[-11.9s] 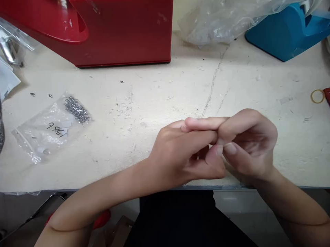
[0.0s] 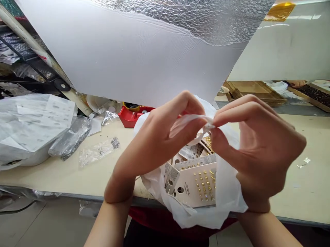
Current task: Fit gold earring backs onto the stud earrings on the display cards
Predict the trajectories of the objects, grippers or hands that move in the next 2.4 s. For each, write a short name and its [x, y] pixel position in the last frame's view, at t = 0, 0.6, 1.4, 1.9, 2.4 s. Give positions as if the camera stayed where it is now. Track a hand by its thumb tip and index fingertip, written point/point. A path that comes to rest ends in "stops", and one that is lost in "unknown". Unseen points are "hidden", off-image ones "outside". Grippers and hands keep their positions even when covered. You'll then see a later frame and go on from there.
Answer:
white plastic shopping bag of earring cards: [188, 168] [198, 167] [194, 170] [193, 168] [192, 169]
left hand: [208, 122]/[205, 122] [201, 122]/[205, 121] [193, 128]/[198, 133] [198, 127]/[201, 129] [211, 127]/[195, 133]
right hand: [209, 128]/[214, 133] [216, 123]/[220, 131] [221, 126]/[223, 139] unknown

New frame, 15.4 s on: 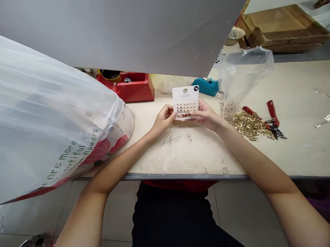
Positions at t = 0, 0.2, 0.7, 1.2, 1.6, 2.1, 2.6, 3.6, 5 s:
white display card of gold stud earrings: [186, 103] [183, 102] [186, 102] [185, 104] [191, 99] [193, 97] [196, 94] [195, 99] [187, 103]
left hand: [179, 110]/[175, 111] [178, 111]/[174, 111] [181, 113]/[175, 112] [195, 127]/[193, 117] [189, 115]/[190, 113] [190, 107]/[185, 111] [177, 115]/[176, 113] [175, 116]/[172, 117] [175, 113]/[172, 118]
right hand: [189, 113]/[186, 97] [185, 117]/[184, 98] [182, 116]/[185, 105] [183, 131]/[186, 119] [190, 119]/[189, 107] [192, 121]/[192, 106] [185, 112]/[190, 103] [182, 120]/[189, 109] [182, 121]/[181, 110]

